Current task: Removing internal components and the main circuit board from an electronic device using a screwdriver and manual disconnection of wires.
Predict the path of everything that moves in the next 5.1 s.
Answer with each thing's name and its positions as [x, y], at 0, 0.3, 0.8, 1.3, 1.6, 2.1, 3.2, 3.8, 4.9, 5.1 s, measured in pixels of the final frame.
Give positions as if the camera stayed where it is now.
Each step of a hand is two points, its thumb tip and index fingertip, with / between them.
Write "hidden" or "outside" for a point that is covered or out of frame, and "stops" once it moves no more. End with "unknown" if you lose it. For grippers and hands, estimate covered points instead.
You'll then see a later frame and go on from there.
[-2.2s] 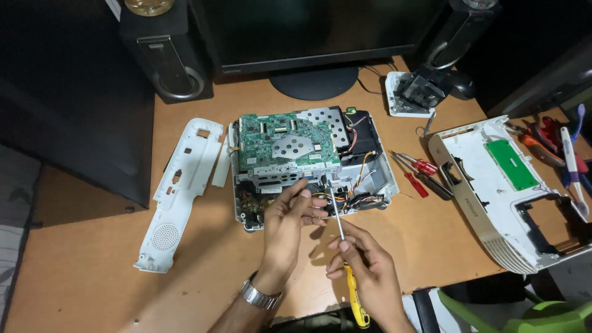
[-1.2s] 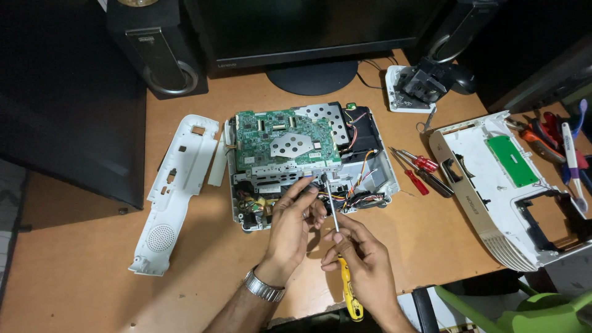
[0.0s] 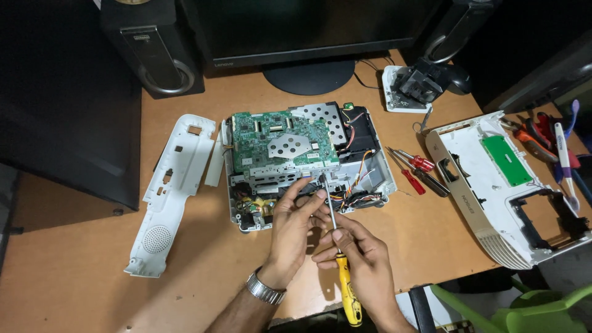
right hand: [339, 232]/[330, 214] [339, 234]/[332, 216] [336, 236]/[331, 215] [337, 233]/[330, 216] [336, 233]/[329, 216] [335, 225]/[328, 213] [333, 212]/[324, 223] [327, 216]/[327, 223] [330, 215]/[325, 218] [332, 210]/[320, 217]

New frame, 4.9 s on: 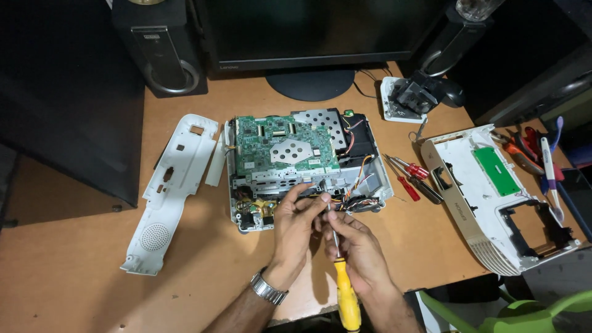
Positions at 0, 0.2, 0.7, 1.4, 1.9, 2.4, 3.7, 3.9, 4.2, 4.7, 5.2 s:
yellow-handled screwdriver: [340, 268] [336, 273] [338, 273] [345, 270] [346, 271] [339, 271] [354, 274] [384, 272] [520, 164] [464, 109] [464, 108]
left hand: [328, 197]/[316, 182] [327, 195]/[317, 181] [324, 196]/[318, 186] [318, 195]/[317, 185] [319, 196]/[318, 185] [318, 195]/[318, 184] [317, 195]/[320, 188] [316, 194]/[320, 196] [313, 198]/[314, 184] [302, 212]/[309, 195] [312, 215]/[321, 203]
right hand: [329, 215]/[324, 218] [331, 211]/[320, 218] [333, 210]/[320, 218] [335, 209]/[325, 213] [333, 208]/[323, 209] [327, 210]/[326, 213] [340, 209]/[323, 214] [371, 213]/[362, 214] [449, 116]/[441, 108] [409, 109]/[414, 112] [407, 112]/[412, 114]

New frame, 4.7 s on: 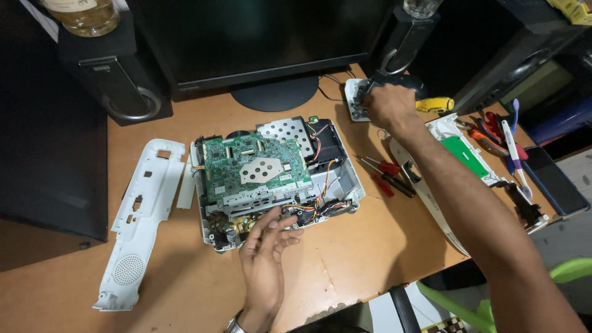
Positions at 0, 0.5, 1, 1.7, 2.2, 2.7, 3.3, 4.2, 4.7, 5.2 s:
yellow-handled screwdriver: [422, 105] [422, 104] [425, 102] [445, 145] [406, 191] [379, 248] [380, 249] [302, 307] [274, 304] [268, 301]
left hand: [273, 227]/[279, 209] [283, 229]/[291, 215] [286, 229]/[294, 217] [290, 184]/[291, 163] [285, 187]/[286, 171] [274, 245]/[279, 231] [280, 265]/[288, 254] [250, 248]/[257, 227] [215, 231]/[217, 228] [223, 223]/[221, 214]
right hand: [371, 111]/[376, 113] [370, 114]/[375, 115] [372, 115]/[373, 110] [353, 140]/[339, 134] [315, 186]/[304, 176] [307, 250]/[296, 240] [323, 261]/[303, 259] [273, 263]/[265, 246] [258, 250]/[257, 245] [256, 245]/[255, 238]

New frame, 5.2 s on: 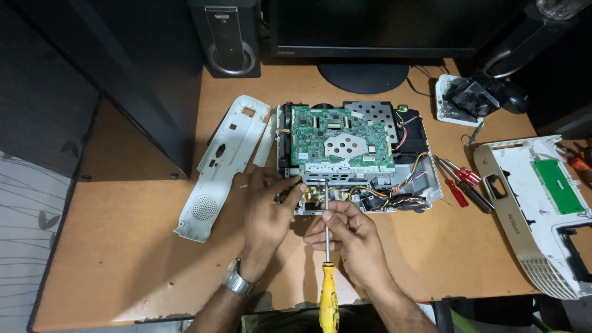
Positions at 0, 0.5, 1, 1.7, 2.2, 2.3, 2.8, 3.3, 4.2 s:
yellow-handled screwdriver: [328, 271] [329, 270] [329, 269] [333, 270] [336, 270] [338, 270] [341, 271] [342, 271] [346, 269]
right hand: [327, 215]/[326, 209] [325, 216]/[324, 209] [326, 214]/[324, 208] [327, 212]/[324, 208] [329, 212]/[323, 207] [329, 211]/[324, 209] [331, 211]/[325, 207] [333, 209]/[325, 207] [332, 202]/[323, 205]

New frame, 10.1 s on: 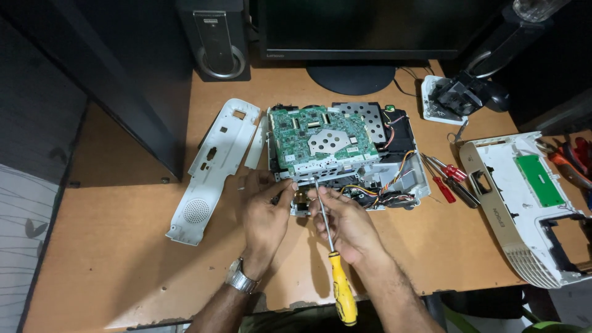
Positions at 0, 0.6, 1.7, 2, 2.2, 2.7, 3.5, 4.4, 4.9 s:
yellow-handled screwdriver: [335, 261] [328, 260] [326, 260] [331, 261] [336, 260] [337, 258] [459, 206] [454, 195] [451, 187]
left hand: [294, 185]/[291, 179] [293, 184]/[291, 180] [293, 185]/[290, 180] [294, 185]/[293, 180] [294, 178]/[293, 174] [296, 179]/[295, 175] [294, 180]/[294, 177] [288, 150]/[270, 134] [291, 151]/[275, 138]
right hand: [320, 190]/[310, 193] [320, 190]/[306, 194] [320, 191]/[306, 192] [319, 193]/[311, 195] [321, 192]/[311, 194] [324, 190]/[313, 192] [456, 146]/[454, 144] [420, 144]/[423, 147] [413, 114]/[410, 101]

